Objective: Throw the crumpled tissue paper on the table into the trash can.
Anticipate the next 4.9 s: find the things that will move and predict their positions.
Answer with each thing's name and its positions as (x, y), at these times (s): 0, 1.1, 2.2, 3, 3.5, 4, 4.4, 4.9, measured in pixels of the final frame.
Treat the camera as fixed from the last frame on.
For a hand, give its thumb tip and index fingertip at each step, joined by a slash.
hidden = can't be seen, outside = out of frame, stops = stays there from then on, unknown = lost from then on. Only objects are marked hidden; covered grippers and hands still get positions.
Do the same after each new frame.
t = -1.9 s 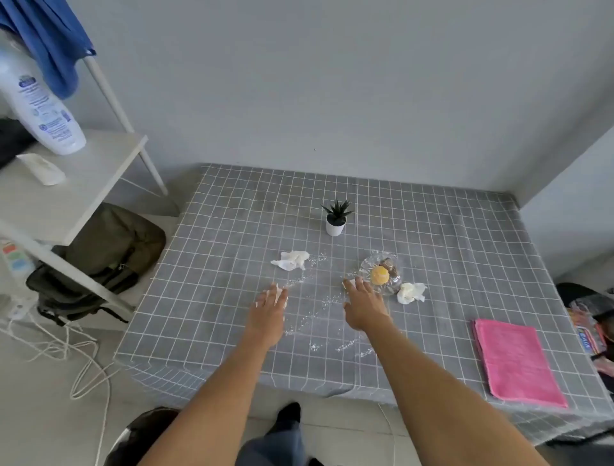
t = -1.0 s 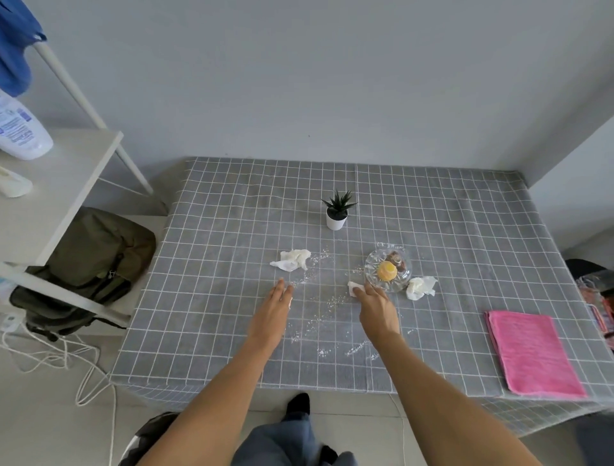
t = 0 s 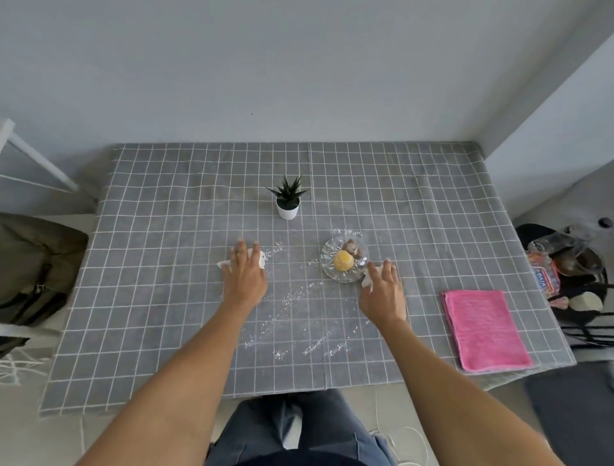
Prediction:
large crumpled white tissue with a pointed tip: (244, 260) (228, 273) outside outside outside outside (159, 449) (159, 449)
crumpled white tissue wad: (375, 276) (346, 283) (106, 439) outside outside outside hidden hidden
small crumpled white tissue: (366, 282) hidden hidden hidden outside hidden hidden hidden
left hand: (260, 268)/(254, 241) (238, 285)/(245, 254) outside outside outside outside outside outside
right hand: (362, 283)/(370, 261) (348, 304)/(346, 278) (132, 443)/(87, 433) outside outside outside outside outside

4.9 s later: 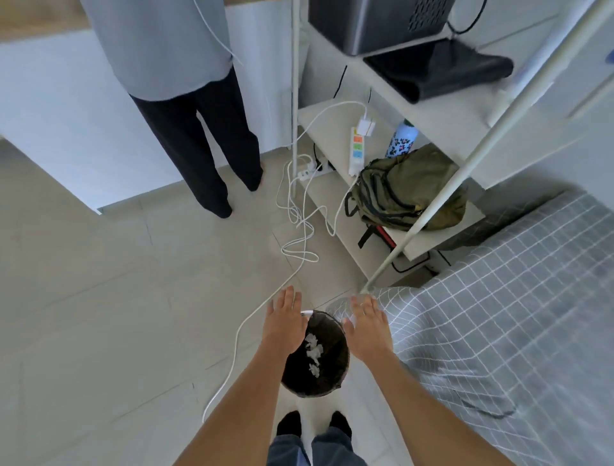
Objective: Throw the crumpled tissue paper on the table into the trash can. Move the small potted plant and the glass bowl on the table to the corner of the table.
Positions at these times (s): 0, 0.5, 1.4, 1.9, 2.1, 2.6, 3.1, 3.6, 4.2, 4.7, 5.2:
small plant in a white pot: outside outside outside outside outside outside outside outside outside (568, 245) (582, 231)
left hand: (305, 310)/(297, 286) (397, 283)/(395, 251) outside outside outside outside outside outside outside/(603, 280) (569, 260)/(549, 230) (587, 244)/(565, 221)
right hand: (347, 314)/(354, 291) (456, 317)/(476, 288) outside outside outside outside outside outside outside (613, 290)/outside (601, 267)/outside

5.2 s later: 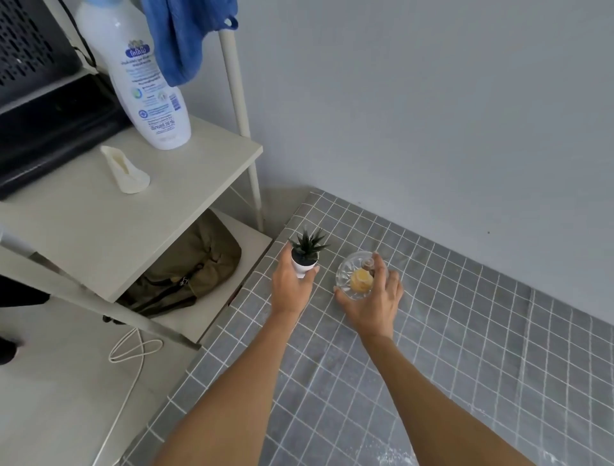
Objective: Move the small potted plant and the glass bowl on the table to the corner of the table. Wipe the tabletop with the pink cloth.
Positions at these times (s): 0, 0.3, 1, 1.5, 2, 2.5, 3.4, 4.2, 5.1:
small plant in a white pot: (305, 257) (311, 252) (317, 241) stops
left hand: (318, 267)/(295, 247) (325, 262)/(299, 244) (326, 258)/(306, 229) (324, 264)/(301, 226) (321, 297)/(298, 264) (422, 389)/(397, 336) outside outside outside
right hand: (336, 289)/(375, 254) (336, 289)/(375, 256) (334, 279)/(376, 249) (340, 277)/(382, 243) (356, 318)/(393, 285) (504, 444)/(537, 404) outside outside outside

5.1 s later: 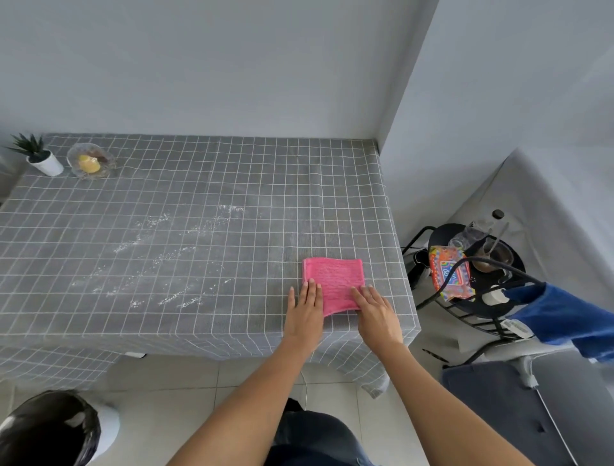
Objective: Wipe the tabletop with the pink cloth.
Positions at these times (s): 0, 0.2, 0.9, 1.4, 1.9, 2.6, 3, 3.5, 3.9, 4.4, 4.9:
folded pink cloth: (334, 284) (333, 281) (203, 241) (103, 209) (113, 252) (107, 258) (112, 257) (136, 259) (96, 265) (129, 265) (99, 274)
left hand: (318, 310)/(317, 278) (317, 305)/(315, 274) (182, 241)/(175, 213) (76, 207)/(75, 179) (83, 277)/(89, 249) (50, 244)/(48, 226) (45, 247)/(47, 228) (46, 248)/(46, 228) (42, 248)/(48, 229) (28, 260)/(36, 239) (5, 267)/(15, 248)
right hand: (363, 309)/(355, 286) (363, 302)/(353, 277) (233, 229)/(216, 209) (133, 198)/(115, 178) (140, 290)/(132, 266) (73, 249)/(102, 227) (84, 252)/(106, 228) (111, 240)/(147, 228) (76, 263)/(83, 238) (112, 252)/(130, 232) (84, 268)/(95, 243)

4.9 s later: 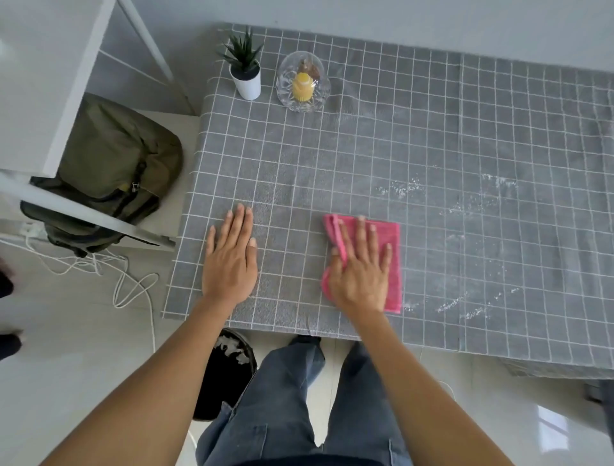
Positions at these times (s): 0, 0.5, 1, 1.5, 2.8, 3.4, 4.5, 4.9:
folded pink cloth: (363, 262) (322, 273) (397, 280) (326, 272) (392, 280) (435, 288) (457, 300) (528, 307)
left hand: (249, 239)/(245, 210) (249, 239)/(244, 210) (248, 239)/(243, 209) (249, 239)/(244, 209) (337, 251)/(331, 221) (338, 250)/(333, 219) (395, 268)/(388, 238) (394, 268)/(387, 237)
right hand: (339, 251)/(349, 218) (292, 259)/(311, 228) (374, 266)/(389, 236) (298, 263)/(302, 230) (363, 267)/(376, 235) (409, 279)/(415, 246) (430, 286)/(442, 254) (506, 290)/(518, 262)

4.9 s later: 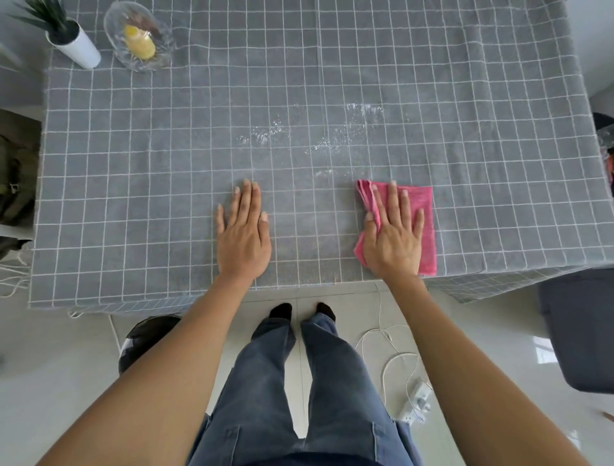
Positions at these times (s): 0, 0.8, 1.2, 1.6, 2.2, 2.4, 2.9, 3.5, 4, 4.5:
folded pink cloth: (396, 228) (389, 236) (295, 250) (382, 241) (282, 258) (346, 253) (281, 271) (328, 253) (344, 238) (274, 226)
left hand: (259, 215)/(251, 186) (238, 226)/(231, 197) (239, 228)/(233, 199) (237, 228)/(231, 197) (214, 235)/(209, 205) (214, 235)/(208, 205) (214, 235)/(208, 205) (213, 235)/(207, 205) (214, 236)/(208, 205) (208, 198)/(200, 170)
right hand: (374, 216)/(383, 186) (365, 223)/(376, 194) (264, 247)/(266, 213) (361, 228)/(370, 198) (253, 254)/(258, 220) (324, 240)/(339, 210) (251, 267)/(255, 233) (303, 242)/(316, 212) (320, 223)/(332, 194) (243, 216)/(249, 184)

